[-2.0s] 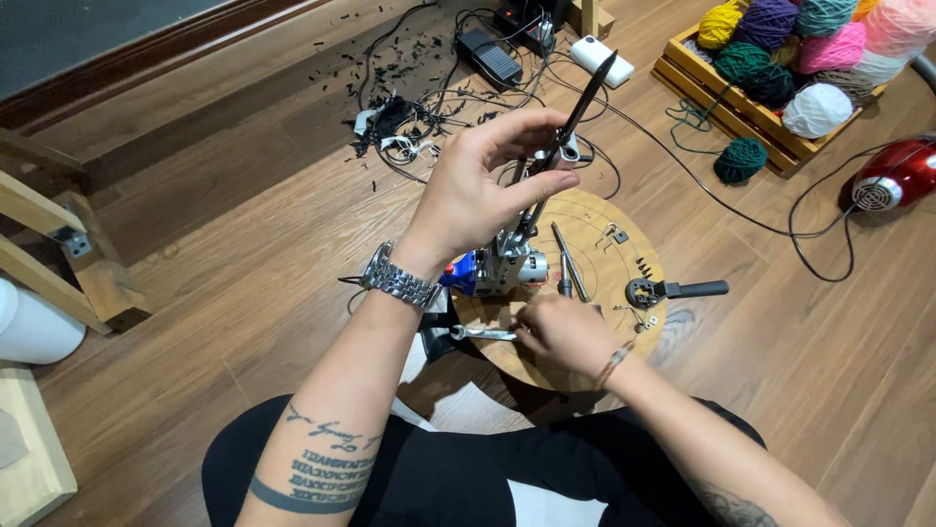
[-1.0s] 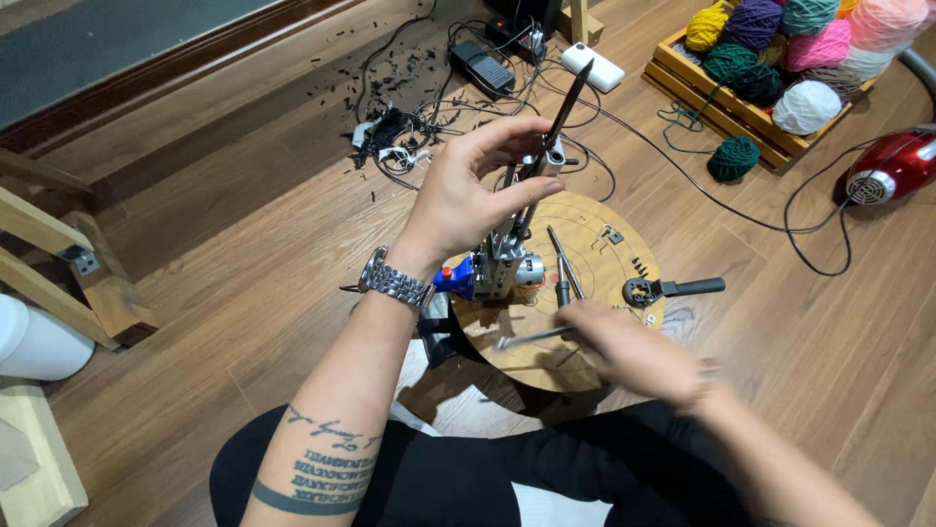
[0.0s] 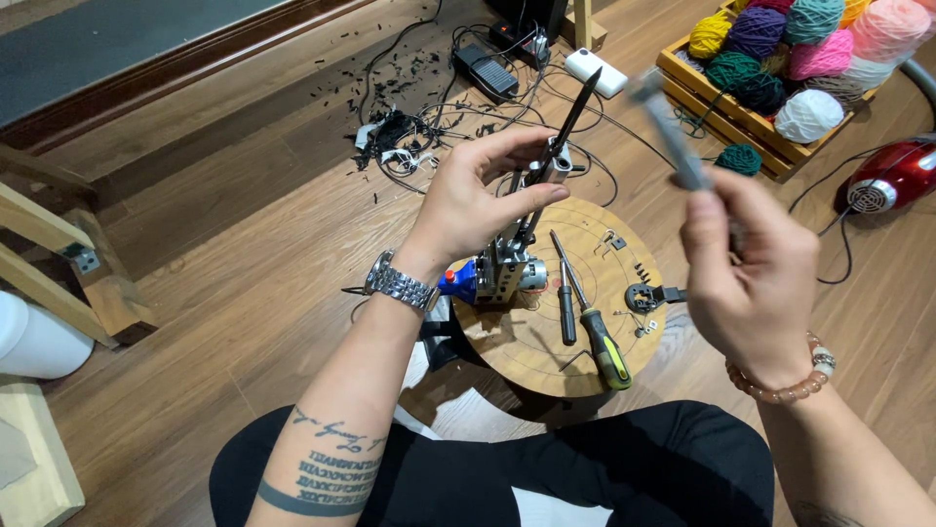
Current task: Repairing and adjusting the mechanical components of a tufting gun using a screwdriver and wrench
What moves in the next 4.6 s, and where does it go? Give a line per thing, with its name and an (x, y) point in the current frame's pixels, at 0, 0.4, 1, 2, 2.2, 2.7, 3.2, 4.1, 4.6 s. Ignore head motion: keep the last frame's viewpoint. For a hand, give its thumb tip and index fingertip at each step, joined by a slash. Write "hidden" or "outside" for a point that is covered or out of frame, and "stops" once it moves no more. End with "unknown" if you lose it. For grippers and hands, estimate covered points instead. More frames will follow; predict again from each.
silver open-ended wrench: (683, 154) (632, 188) (669, 183) (614, 177) (586, 207) (593, 172) (606, 140) (584, 203) (650, 165)
right hand: (695, 200)/(679, 183) (644, 220)/(623, 208) (653, 236)/(670, 174) (619, 232)/(629, 156) (588, 256)/(588, 192) (605, 250)/(594, 187) (616, 236)/(616, 160) (590, 248)/(586, 181) (649, 218)/(669, 153)

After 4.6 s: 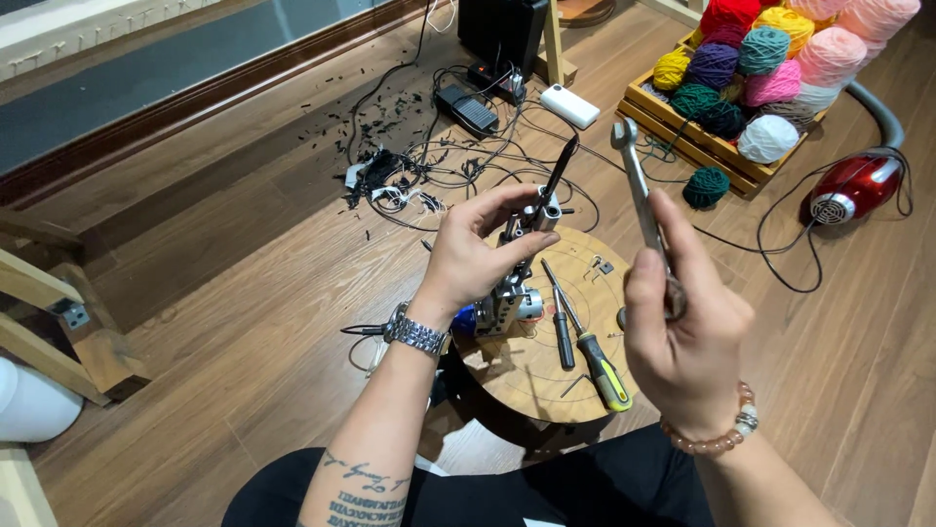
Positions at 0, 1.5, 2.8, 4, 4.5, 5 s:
metal tufting gun with blue handle: (510, 278) (514, 278) (514, 279) (515, 279) (516, 279) (532, 239)
silver open-ended wrench: (645, 212) (572, 203) (569, 209) (623, 143) (626, 171) (546, 321)
left hand: (552, 239)/(542, 190) (558, 236)/(543, 199) (561, 245)/(543, 211) (555, 246)/(543, 217) (555, 248)/(545, 234) (557, 229)/(525, 218)
right hand: (647, 258)/(660, 200) (593, 225)/(627, 257) (584, 230)/(616, 273) (621, 179)/(647, 234) (613, 204)/(654, 260) (547, 345)/(562, 358)

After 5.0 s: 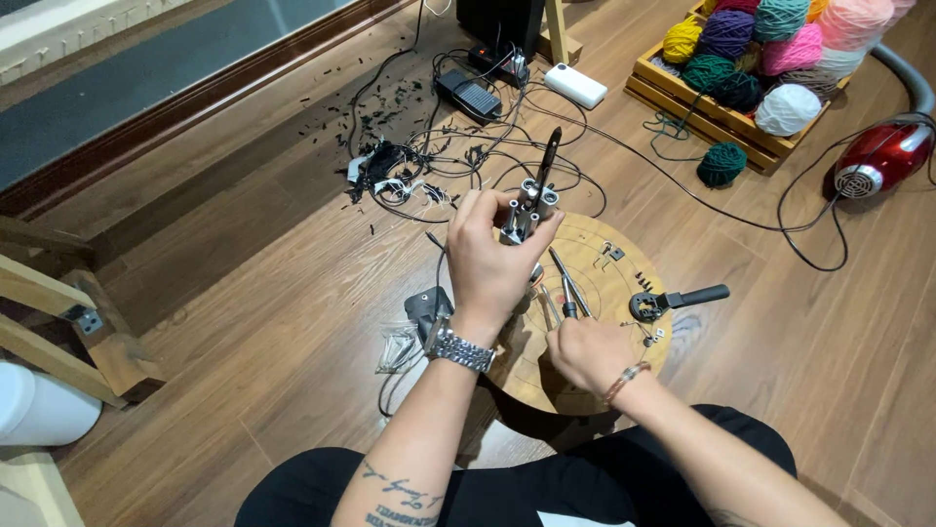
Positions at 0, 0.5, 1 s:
metal tufting gun with blue handle: (526, 230) (515, 228) (512, 258)
silver open-ended wrench: (550, 312) (536, 321) (532, 336)
left hand: (553, 217)/(518, 207) (553, 211)/(511, 199) (514, 336)/(462, 302)
right hand: (552, 337)/(569, 348) (533, 350)/(549, 365) (555, 313)/(571, 329)

